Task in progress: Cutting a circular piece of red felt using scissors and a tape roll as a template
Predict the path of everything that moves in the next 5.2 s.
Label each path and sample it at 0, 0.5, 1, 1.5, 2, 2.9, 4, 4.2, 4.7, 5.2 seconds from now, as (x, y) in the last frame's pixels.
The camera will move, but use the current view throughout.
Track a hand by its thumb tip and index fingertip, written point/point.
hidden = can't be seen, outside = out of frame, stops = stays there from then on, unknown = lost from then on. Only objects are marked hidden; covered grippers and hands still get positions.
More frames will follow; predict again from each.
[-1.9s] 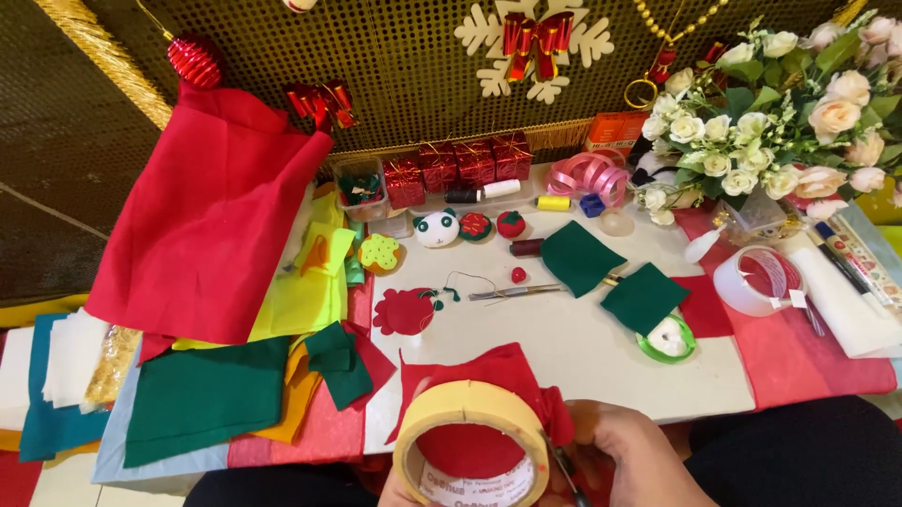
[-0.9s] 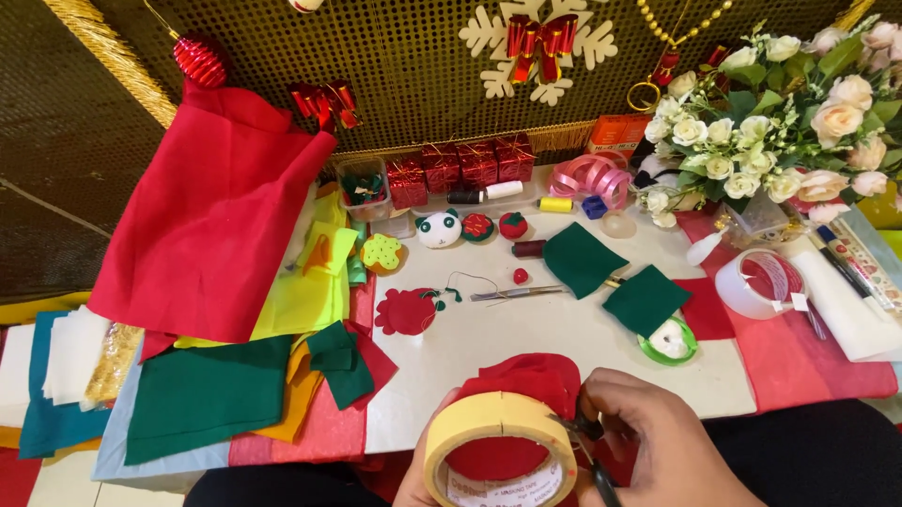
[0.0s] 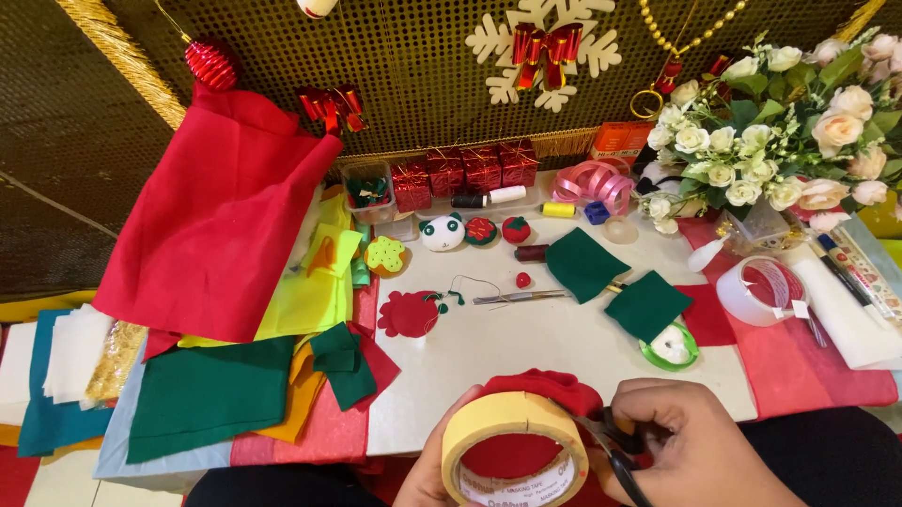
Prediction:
yellow masking tape roll: (514, 453) (523, 449) (521, 441) (525, 431) (525, 435) (524, 443) (513, 439) (516, 443) (530, 454) (527, 450)
black-handled scissors: (609, 441) (616, 433) (607, 424) (606, 415) (607, 415) (609, 429) stops
large red felt circle: (512, 453) (519, 448) (517, 438) (522, 428) (521, 432) (521, 442) (510, 437) (513, 442) (527, 454) (524, 450)
left hand: (480, 427)/(530, 391) (496, 489)/(497, 385) (493, 473)/(506, 382) (504, 459)/(517, 374) (502, 464)/(513, 376) (500, 469)/(513, 382) (490, 473)/(495, 377) (492, 477)/(493, 377) (504, 487)/(518, 392) (503, 486)/(512, 386)
right hand: (598, 471)/(643, 451) (613, 456)/(660, 441) (599, 448)/(643, 431) (594, 442)/(631, 422) (591, 445)/(639, 417) (601, 468)/(590, 397) (582, 460)/(625, 448) (582, 460)/(624, 454) (598, 464)/(600, 446) (595, 467)/(576, 442)

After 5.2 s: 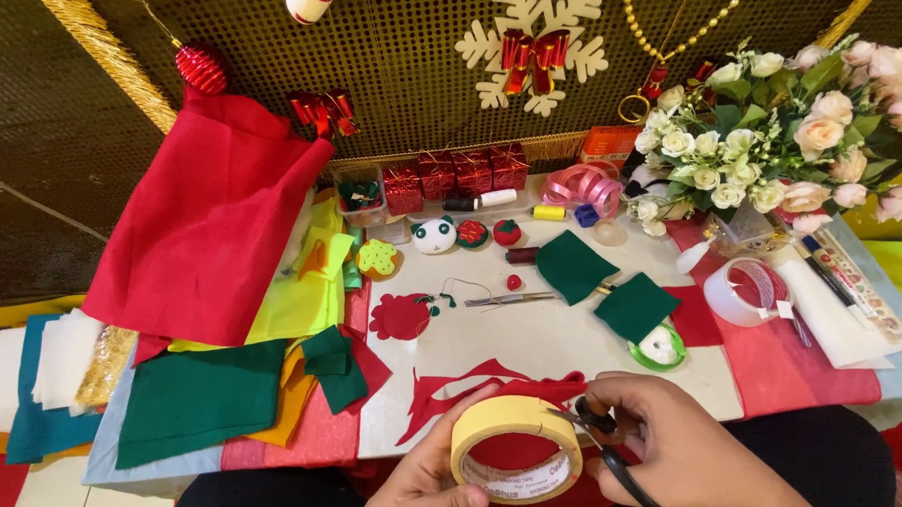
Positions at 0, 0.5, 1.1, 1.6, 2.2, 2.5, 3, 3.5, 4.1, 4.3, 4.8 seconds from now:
yellow masking tape roll: (516, 449) (515, 453) (523, 463) (527, 470) (527, 475) (524, 474) (489, 384) (493, 408) (464, 397) (484, 389) (497, 388)
black-handled scissors: (593, 430) (603, 437) (604, 440) (606, 438) (602, 436) (596, 434) (608, 373) (584, 382) (597, 378) (569, 367) (554, 368)
large red felt circle: (513, 449) (512, 453) (520, 465) (522, 471) (523, 478) (523, 477) (488, 386) (489, 408) (464, 395) (481, 386) (492, 386)
red felt offcut with holes: hidden hidden hidden hidden hidden hidden (530, 440) (493, 378) stops
left hand: (491, 484)/(501, 386) (491, 484)/(506, 391) (495, 496)/(516, 400) (503, 506)/(531, 407) outside/(534, 413) (502, 505)/(531, 405) (473, 413)/(476, 340) (469, 432)/(481, 347) (439, 431)/(453, 344) (429, 394)/(472, 350) (452, 397)/(476, 364)
right hand: (584, 466)/(565, 442) (603, 467)/(623, 459) (599, 469)/(639, 437) (594, 466)/(636, 436) (592, 462)/(641, 433) (592, 455)/(641, 429) (555, 391)/(577, 390) (530, 400)/(562, 355) (531, 406)/(574, 350) (522, 387)/(570, 352) (526, 390)/(566, 358)

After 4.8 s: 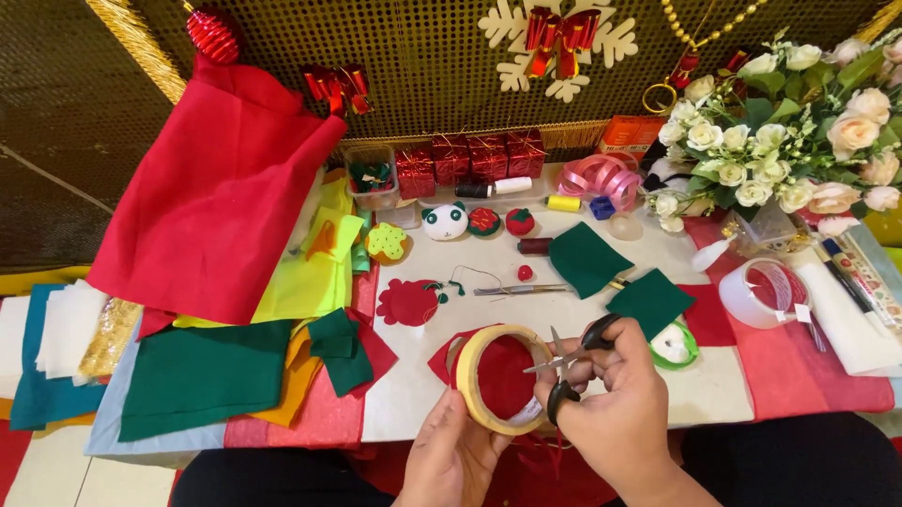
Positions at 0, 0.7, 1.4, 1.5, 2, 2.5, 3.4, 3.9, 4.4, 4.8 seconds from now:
yellow masking tape roll: (506, 379) (515, 376) (532, 374) (569, 353) (561, 363) (574, 368) stops
black-handled scissors: (567, 362) (578, 357) (599, 360) (619, 350) (583, 346) (597, 385) (627, 439) (619, 434) (617, 431) (634, 446)
large red felt circle: (500, 376) (506, 374) (471, 371) (424, 331) (277, 324) (434, 358) (536, 447) (538, 448) (531, 449) (529, 451)
left hand: (460, 385)/(485, 353) (485, 401)/(490, 359) (463, 382)/(475, 374) (419, 356)/(396, 347) (244, 320)/(243, 315) (376, 360)/(354, 373) (566, 440)/(539, 398) (574, 444)/(543, 397) (567, 444)/(539, 401) (564, 448)/(537, 405)
right hand: (536, 382)/(580, 353) (545, 376)/(587, 348) (550, 385)/(587, 337) (571, 373)/(607, 330) (585, 376)/(601, 332) (525, 415)/(565, 361) (581, 488)/(596, 478) (584, 480)/(647, 479) (592, 469)/(663, 473) (615, 475)/(679, 474)

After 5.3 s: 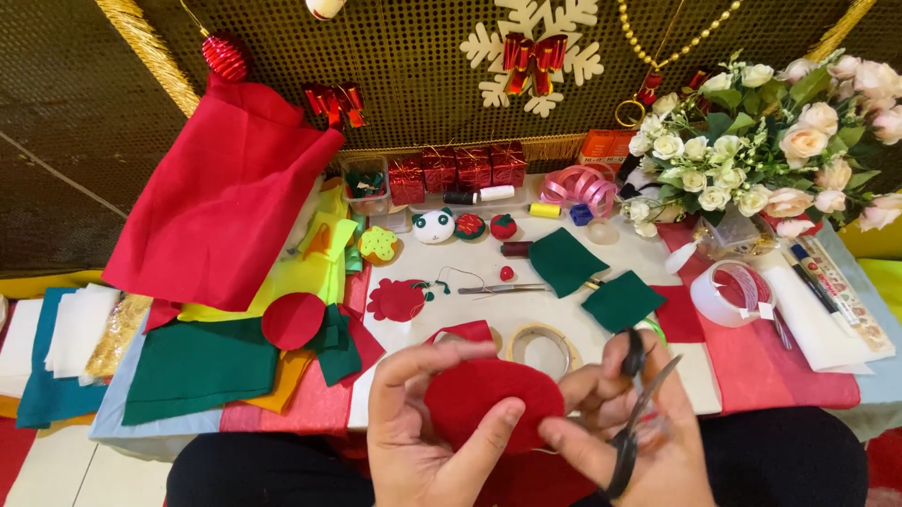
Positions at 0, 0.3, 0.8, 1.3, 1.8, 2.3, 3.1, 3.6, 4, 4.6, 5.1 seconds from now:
black-handled scissors: (637, 406) (648, 394) (601, 402) (601, 404) (607, 409) (615, 409) (606, 413) (615, 414) (626, 415) (570, 419) (569, 405)
large red felt circle: (493, 404) (512, 423) (515, 411) (519, 413) (515, 413) (514, 416) (520, 426) (520, 430) (521, 434) (486, 395) (487, 395)
left hand: (520, 402)/(455, 356) (533, 457)/(565, 426) (532, 431)/(550, 381) (531, 433)/(552, 382) (528, 430)/(547, 381) (530, 435)/(546, 387) (535, 446)/(559, 407) (534, 448)/(561, 411) (537, 454)/(560, 406) (507, 407)/(498, 356) (510, 408)/(497, 360)
right hand: (544, 427)/(601, 374) (568, 416)/(616, 361) (587, 449)/(607, 437) (589, 438)/(633, 428) (609, 437)/(653, 426) (609, 436)/(669, 423) (597, 441)/(659, 429) (609, 441)/(669, 427) (612, 446)/(667, 423) (555, 455)/(556, 452) (544, 433)/(567, 444)

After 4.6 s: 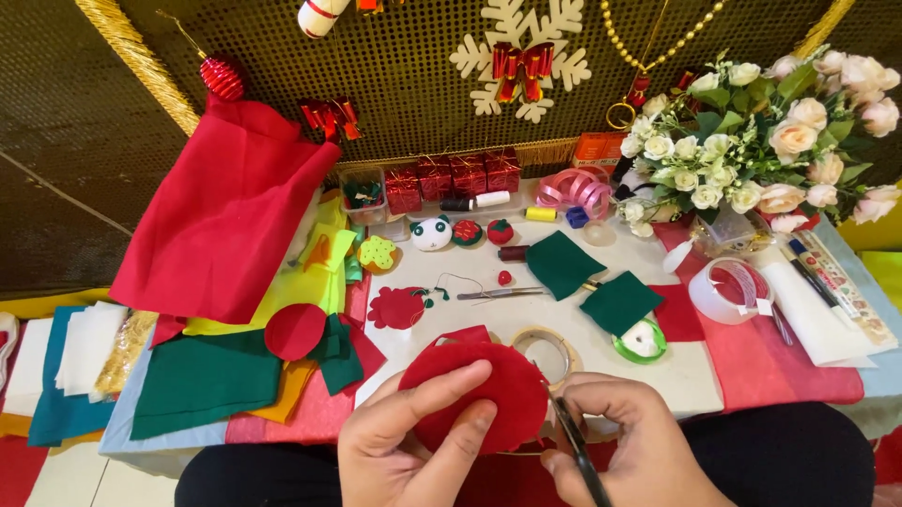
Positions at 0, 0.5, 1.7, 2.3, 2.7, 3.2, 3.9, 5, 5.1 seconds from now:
black-handled scissors: (564, 420) (563, 406) (566, 408) (567, 406) (577, 413) (654, 417) (661, 425) (591, 427) (591, 426)
large red felt circle: (476, 397) (477, 397) (474, 399) (474, 399) (475, 400) (493, 386) (510, 443) stops
left hand: (497, 409)/(486, 359) (500, 409)/(486, 362) (499, 410)/(481, 360) (501, 411)/(482, 362) (500, 414)/(482, 365) (500, 410)/(484, 352) (541, 454)/(544, 419) (543, 445)/(546, 413) (541, 445)/(548, 414)
right hand: (550, 456)/(551, 452) (539, 434)/(561, 444) (550, 438)/(588, 445) (544, 432)/(590, 441) (556, 439)/(615, 438) (563, 452)/(592, 396) (619, 451)/(627, 422) (594, 462)/(636, 445) (595, 466)/(640, 444)

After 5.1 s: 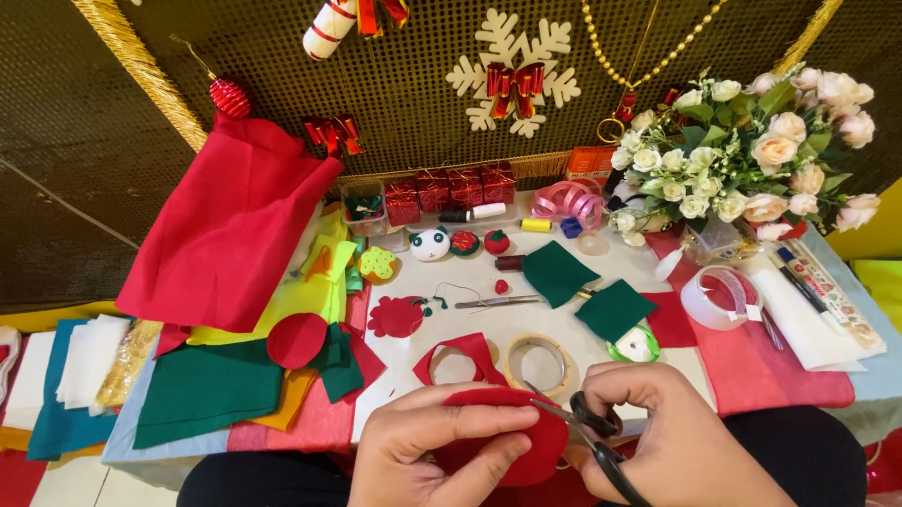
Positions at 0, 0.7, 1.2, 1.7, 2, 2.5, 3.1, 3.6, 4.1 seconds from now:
black-handled scissors: (581, 424) (593, 431) (595, 434) (589, 431) (591, 432) (606, 431) (672, 403) (627, 413) (651, 393)
large red felt circle: (502, 435) (498, 439) (498, 441) (504, 447) (503, 450) (506, 455) (538, 421) (529, 452) (540, 451)
left hand: (529, 437)/(535, 407) (526, 445)/(535, 415) (527, 446)/(537, 419) (531, 457)/(548, 431) (530, 456)/(547, 434) (531, 466)/(550, 441) (541, 470)/(556, 431) (541, 426)/(537, 409) (485, 461)/(460, 332)
right hand: (585, 463)/(627, 440) (595, 458)/(645, 444) (591, 461)/(653, 437) (587, 456)/(644, 433) (598, 459)/(647, 433) (605, 452)/(672, 433) (585, 418)/(632, 372) (557, 441)/(599, 381) (567, 426)/(614, 381)

